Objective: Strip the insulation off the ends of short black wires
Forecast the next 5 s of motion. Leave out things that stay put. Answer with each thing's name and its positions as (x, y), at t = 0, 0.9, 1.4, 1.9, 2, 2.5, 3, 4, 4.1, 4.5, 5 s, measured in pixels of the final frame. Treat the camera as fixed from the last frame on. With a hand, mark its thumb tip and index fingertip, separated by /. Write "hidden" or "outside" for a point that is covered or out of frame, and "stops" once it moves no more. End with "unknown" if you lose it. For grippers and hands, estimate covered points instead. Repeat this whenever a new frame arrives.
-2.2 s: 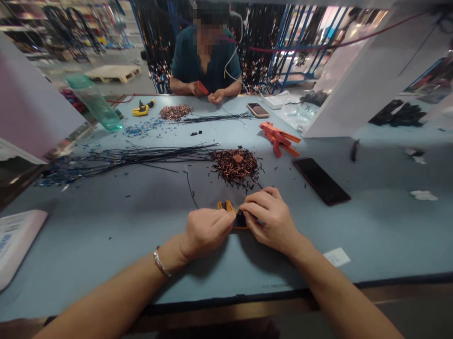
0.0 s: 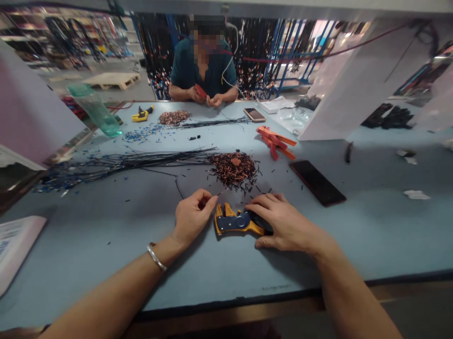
yellow and navy wire stripper: (239, 222) (243, 201) (236, 202) (263, 186) (254, 197) (244, 205) (248, 200) (249, 207) (249, 207) (242, 207) (234, 212)
short black wire: (183, 197) (200, 197) (207, 196) (209, 190) (210, 190) (213, 196) (217, 199) (222, 208) (223, 208) (222, 208) (199, 200)
left hand: (215, 197)/(211, 206) (222, 203)/(224, 209) (222, 203)/(222, 206) (210, 192)/(211, 194) (209, 193)/(211, 194) (213, 199)/(213, 205) (218, 201)/(217, 207) (228, 207)/(227, 215) (228, 207)/(227, 215) (228, 208)/(225, 218) (232, 212)/(231, 212)
right hand: (255, 242)/(245, 209) (259, 212)/(253, 193) (251, 210)/(247, 183) (261, 212)/(255, 197) (262, 226)/(246, 209) (258, 233)/(239, 220) (262, 231)/(242, 218) (266, 238)/(241, 226) (267, 237)/(241, 225) (251, 237)/(240, 231) (255, 232)/(239, 204)

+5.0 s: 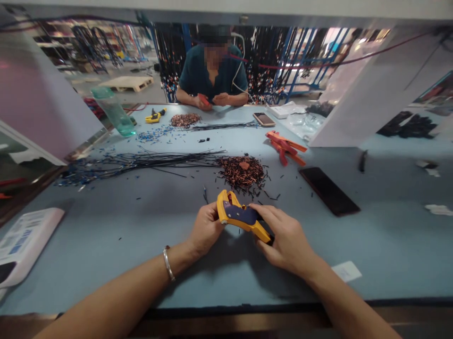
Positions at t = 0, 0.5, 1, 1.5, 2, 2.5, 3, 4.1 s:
yellow and navy wire stripper: (242, 216) (243, 213) (245, 210) (290, 185) (296, 184) (260, 207) (259, 209) (262, 218)
short black wire: (208, 202) (208, 202) (207, 203) (218, 224) (225, 219) (218, 192) (222, 197) (227, 203)
left hand: (241, 215)/(239, 215) (241, 212)/(240, 215) (239, 211)/(239, 216) (224, 202)/(227, 201) (228, 220)/(223, 221) (216, 193)/(220, 198) (221, 200)/(224, 206) (228, 205)/(230, 210)
right hand: (262, 237)/(248, 208) (258, 234)/(248, 214) (259, 228)/(253, 222) (280, 206)/(274, 197) (288, 203)/(279, 193) (270, 235)/(252, 224) (271, 240)/(252, 226) (276, 250)/(253, 233)

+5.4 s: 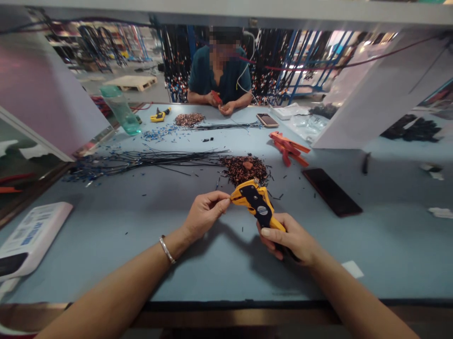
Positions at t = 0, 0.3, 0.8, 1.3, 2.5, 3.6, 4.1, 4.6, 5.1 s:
yellow and navy wire stripper: (260, 207) (262, 203) (264, 198) (280, 190) (266, 204) (246, 211) (286, 193) (289, 189) (285, 191)
short black wire: (231, 199) (232, 196) (233, 196) (233, 199) (237, 201) (220, 198) (230, 198) (234, 216) (234, 207)
left hand: (231, 201)/(233, 205) (231, 200)/(233, 202) (231, 199)/(231, 203) (230, 202)/(231, 208) (238, 203)/(236, 209) (250, 212)/(242, 218) (228, 201)/(230, 202) (233, 213)/(239, 200) (232, 207)/(231, 210)
right hand: (261, 231)/(270, 240) (262, 227)/(268, 235) (271, 219)/(267, 225) (294, 206)/(287, 207) (266, 228)/(258, 219) (262, 231)/(256, 222) (275, 212)/(271, 204) (281, 211)/(274, 201) (280, 214)/(272, 204)

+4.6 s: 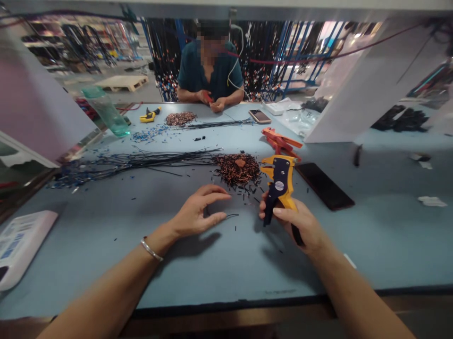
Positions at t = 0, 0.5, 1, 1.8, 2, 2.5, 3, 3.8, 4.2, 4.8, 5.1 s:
yellow and navy wire stripper: (280, 186) (276, 188) (257, 209) (256, 213) (257, 214) (258, 216) (257, 213) (257, 198) (305, 182) (273, 196) (265, 201)
short black wire: (226, 216) (226, 207) (214, 198) (226, 203) stops
left hand: (225, 214)/(231, 200) (224, 207)/(223, 210) (210, 200)/(212, 201) (223, 206)/(228, 208) (222, 205)/(229, 207) (223, 205)/(228, 211) (223, 204)/(226, 211) (223, 202)/(226, 205) (221, 206)/(224, 210) (220, 202)/(223, 205) (224, 205)/(226, 211)
right hand: (273, 209)/(266, 198) (271, 212)/(264, 202) (270, 240)/(250, 229) (267, 247)/(249, 233) (270, 249)/(250, 233) (271, 247)/(250, 235) (262, 241)/(255, 238) (262, 222)/(261, 227) (302, 197)/(293, 196) (272, 221)/(263, 209) (265, 224)/(255, 215)

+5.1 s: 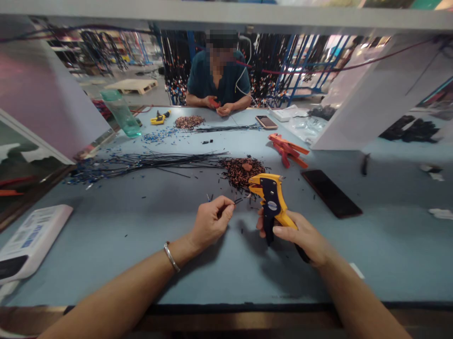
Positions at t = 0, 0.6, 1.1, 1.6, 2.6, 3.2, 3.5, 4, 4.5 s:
yellow and navy wire stripper: (273, 204) (247, 218) (246, 217) (250, 214) (289, 192) (279, 198) (246, 223) (247, 231) (252, 232)
short black wire: (234, 202) (215, 200) (217, 202) (214, 202) (229, 216) (226, 205) (224, 208) (240, 220) (245, 222)
left hand: (231, 206)/(233, 212) (243, 210)/(242, 211) (245, 218)/(241, 227) (236, 215)/(240, 218) (226, 215)/(225, 214) (221, 203)/(224, 208) (220, 207)/(223, 209) (237, 223)/(238, 223) (240, 225)/(242, 226)
right hand: (272, 227)/(262, 218) (261, 233)/(252, 210) (263, 232)/(254, 215) (266, 228)/(260, 222) (279, 211)/(279, 206) (273, 218)/(270, 209) (256, 237)/(255, 213) (253, 242)/(252, 219) (265, 223)/(259, 229)

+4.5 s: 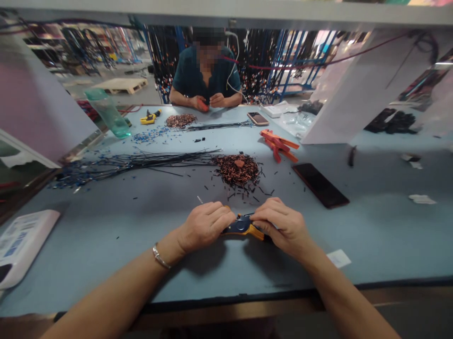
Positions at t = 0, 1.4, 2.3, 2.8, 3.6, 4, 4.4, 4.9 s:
yellow and navy wire stripper: (244, 227) (238, 226) (280, 193) (268, 206) (264, 209) (264, 211) (266, 208) (263, 212)
short black wire: (237, 218) (218, 191) (216, 192) (218, 193) (222, 196) stops
left hand: (232, 221)/(234, 221) (214, 195)/(218, 195) (213, 196)/(216, 196) (215, 197)/(218, 197) (216, 200)/(222, 198) stops
right hand: (256, 217)/(251, 223) (253, 238)/(245, 215) (289, 220)/(272, 196) (270, 238)/(247, 217) (268, 240)/(247, 216) (269, 241)/(249, 220) (268, 238)/(250, 217) (268, 242)/(250, 221)

